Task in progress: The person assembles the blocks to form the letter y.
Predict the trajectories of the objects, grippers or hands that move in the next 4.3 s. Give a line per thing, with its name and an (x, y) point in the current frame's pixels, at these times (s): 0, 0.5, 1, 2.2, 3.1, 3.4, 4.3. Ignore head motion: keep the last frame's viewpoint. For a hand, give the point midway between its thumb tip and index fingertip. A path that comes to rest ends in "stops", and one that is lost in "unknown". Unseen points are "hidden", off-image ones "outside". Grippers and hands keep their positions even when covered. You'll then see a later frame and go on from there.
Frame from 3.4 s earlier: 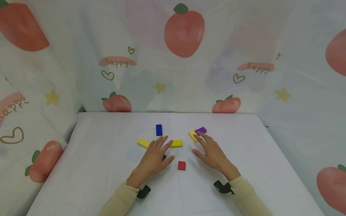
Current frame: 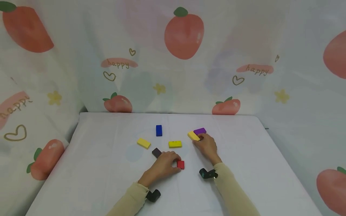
pale yellow rectangular block: (194, 137) (194, 138) (196, 139) (195, 143) (192, 150) (191, 152) (191, 153)
right hand: (202, 139) (203, 140) (205, 140) (204, 143) (201, 149) stops

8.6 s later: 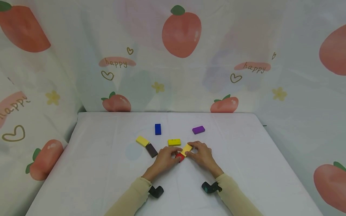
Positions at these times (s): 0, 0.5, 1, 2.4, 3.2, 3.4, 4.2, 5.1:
right hand: (193, 148) (193, 148) (195, 143) (208, 130) (206, 128) (205, 128) (206, 130) (211, 130)

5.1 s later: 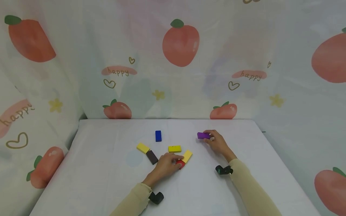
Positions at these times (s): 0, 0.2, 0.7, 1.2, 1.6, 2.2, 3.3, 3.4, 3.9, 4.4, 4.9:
purple rectangular block: (203, 136) (203, 136) (201, 138) (199, 142) (198, 144) (196, 147) stops
right hand: (210, 135) (210, 136) (208, 137) (206, 141) (204, 144) (202, 146) (207, 145) (205, 145) (204, 147) stops

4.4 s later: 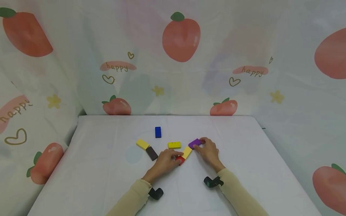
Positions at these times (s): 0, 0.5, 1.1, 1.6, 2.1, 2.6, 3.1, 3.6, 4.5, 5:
right hand: (204, 143) (202, 141) (201, 141) (201, 142) (201, 141) (198, 147) (195, 151) (194, 154) (192, 156) (192, 156)

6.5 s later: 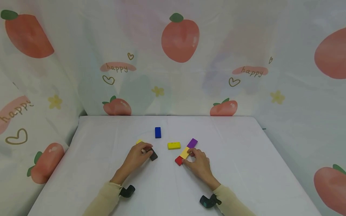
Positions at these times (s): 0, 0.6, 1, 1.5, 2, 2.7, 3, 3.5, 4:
left hand: (159, 149) (157, 152) (157, 153) (158, 152) (159, 155) (158, 156) (157, 156) (159, 156) (161, 156)

